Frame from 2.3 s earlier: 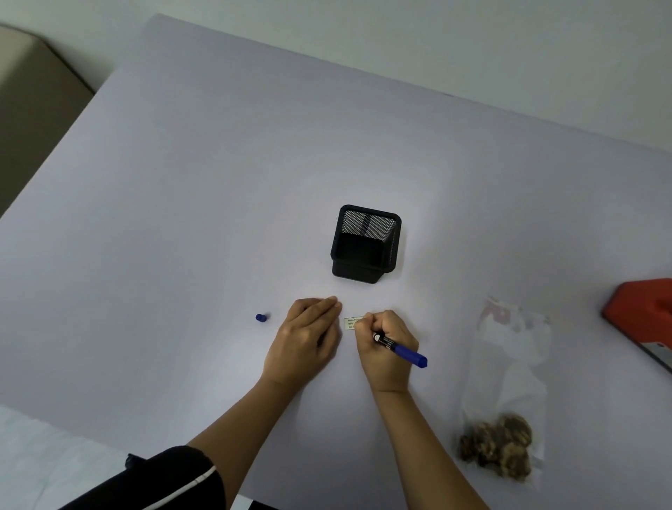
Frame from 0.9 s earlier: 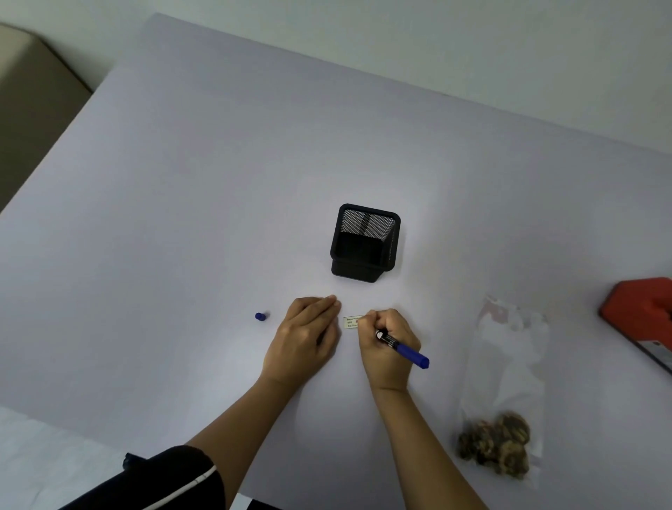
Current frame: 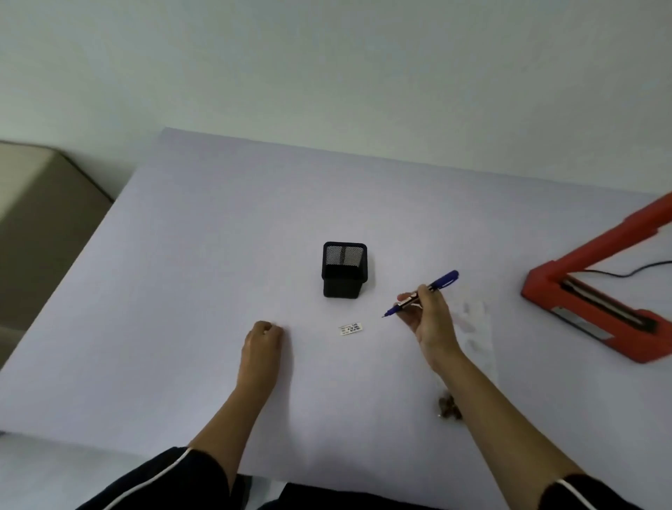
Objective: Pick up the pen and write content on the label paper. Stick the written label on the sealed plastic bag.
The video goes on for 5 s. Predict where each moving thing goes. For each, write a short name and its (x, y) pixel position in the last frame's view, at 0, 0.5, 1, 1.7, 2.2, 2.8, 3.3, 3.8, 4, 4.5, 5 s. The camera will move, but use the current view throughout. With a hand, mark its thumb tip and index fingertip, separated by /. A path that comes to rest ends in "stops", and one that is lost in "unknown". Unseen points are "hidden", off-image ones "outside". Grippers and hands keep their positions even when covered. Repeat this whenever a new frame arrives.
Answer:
blue marker pen: (422, 293) (405, 262) (397, 266) (386, 237) (345, 260) (354, 257) stops
small blue pen cap: (314, 311) (342, 292) (349, 285) (350, 257) hidden hidden hidden hidden hidden hidden hidden
small printed label sticker: (351, 328) (351, 328) (351, 328) (351, 328) (351, 328) (351, 328) (352, 330) (363, 298) (373, 289) (380, 293) (384, 295)
left hand: (278, 336)/(284, 335) (331, 300)/(335, 292) (337, 285)/(347, 284) (324, 262)/(337, 271) (325, 291)/(328, 257) (337, 328)/(332, 316) (341, 332)/(341, 330) (354, 299)/(354, 286) (360, 295)/(358, 272) (364, 298)/(362, 283) (361, 295)/(368, 290)
right hand: (421, 285)/(415, 293) (403, 256)/(398, 257) (387, 266)/(385, 265) (397, 220)/(394, 227) (343, 250)/(350, 248) (384, 314)/(379, 304) (357, 332)/(357, 326) (369, 296)/(369, 292) (380, 287)/(380, 283) (386, 288)/(387, 282) (389, 289)/(389, 284)

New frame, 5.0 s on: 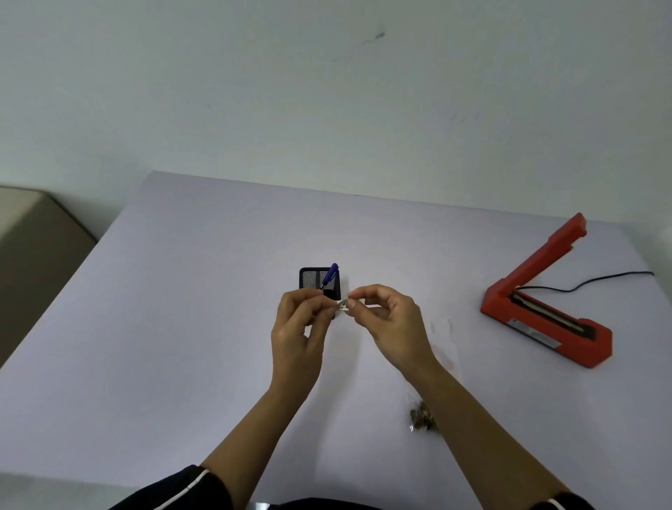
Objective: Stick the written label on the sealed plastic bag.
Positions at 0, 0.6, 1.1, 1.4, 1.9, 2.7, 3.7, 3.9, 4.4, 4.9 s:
small printed label sticker: (342, 305) (341, 319) (342, 319) (314, 313) (278, 360) (436, 338) (436, 347) stops
white label backing paper: hidden hidden hidden (348, 311) (319, 357) stops
left hand: (326, 309)/(332, 304) (336, 312)/(339, 306) (338, 311)/(340, 305) (300, 309)/(303, 308) (263, 361)/(266, 360) (420, 338)/(422, 339) (423, 341)/(423, 342) (422, 342)/(422, 343) (421, 345)/(414, 341) (416, 363)/(420, 346)
right hand: (349, 302)/(348, 297) (344, 314)/(348, 292) (345, 312)/(348, 304) (356, 314)/(360, 315) (329, 353)/(331, 348) (441, 362)/(447, 340) (444, 362)/(442, 344) (443, 364)/(440, 351) (446, 362)/(443, 354) (447, 363)/(438, 347)

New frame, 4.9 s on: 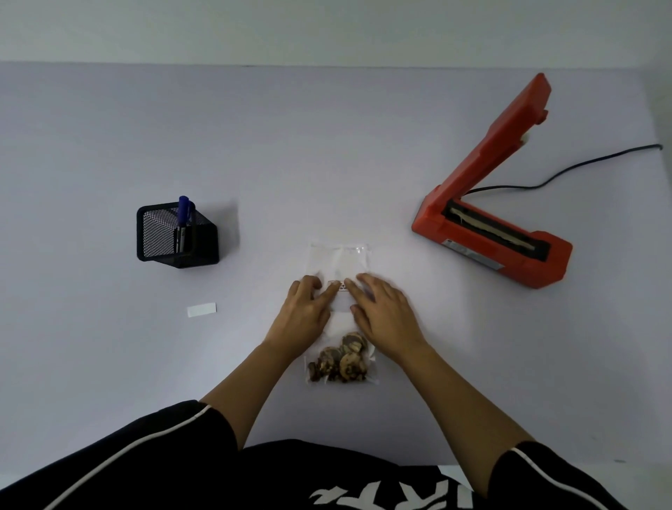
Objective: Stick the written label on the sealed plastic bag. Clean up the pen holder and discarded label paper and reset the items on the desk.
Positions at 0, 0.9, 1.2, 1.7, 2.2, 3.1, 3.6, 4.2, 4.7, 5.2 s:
small printed label sticker: (342, 285) (342, 285) (342, 285) (342, 285) (342, 285) (340, 272) (334, 109) (327, 97) stops
clear plastic bag of dried mushrooms: (340, 313) (340, 313) (340, 313) (340, 313) (340, 313) (338, 300) (331, 138) (326, 119) stops
left hand: (322, 305)/(329, 283) (314, 317)/(323, 283) (315, 313)/(327, 281) (314, 319)/(332, 285) (315, 311)/(323, 275) (305, 316)/(302, 316) (296, 153)/(296, 156) (299, 130)/(299, 132) (235, 114)/(223, 95) (194, 250)/(130, 201)
right hand: (355, 304)/(352, 281) (356, 307)/(358, 286) (355, 305)/(355, 281) (354, 305)/(353, 278) (356, 305)/(357, 276) (347, 334)/(372, 302) (339, 163)/(366, 135) (335, 139)/(359, 121) (315, 164)/(328, 144) (276, 266)/(290, 233)

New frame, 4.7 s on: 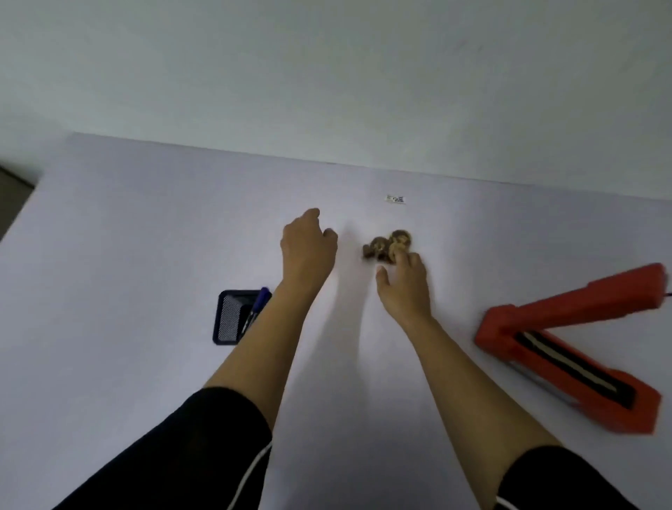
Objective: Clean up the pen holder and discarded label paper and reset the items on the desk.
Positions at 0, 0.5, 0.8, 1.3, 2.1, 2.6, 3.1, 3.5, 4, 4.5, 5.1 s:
blue marker pen: (255, 310) (255, 310) (257, 303) (327, 204) (352, 146) (344, 156) (344, 156) (344, 156) (344, 156) hidden hidden
white label backing paper: (250, 396) (250, 396) (250, 396) (250, 396) (250, 396) (250, 396) (250, 396) (251, 396) outside outside outside
black mesh pen holder: (238, 315) (238, 315) (250, 310) (320, 216) (344, 160) (339, 164) (339, 164) (339, 164) (339, 164) hidden hidden
left hand: (322, 225)/(312, 205) (263, 347)/(213, 289) (273, 331)/(217, 285) (343, 223)/(298, 186) (367, 166)/(321, 132) (306, 257)/(295, 240) (242, 401)/(235, 383) (239, 400)/(234, 386) outside outside outside
right hand: (381, 267)/(395, 249) (329, 361)/(345, 327) (331, 357)/(350, 324) (348, 313)/(372, 283) (350, 316)/(374, 286) (332, 333)/(351, 302) (295, 386)/(310, 353) (296, 388)/(311, 355) (117, 500)/(146, 452) outside (197, 485)/(201, 471)

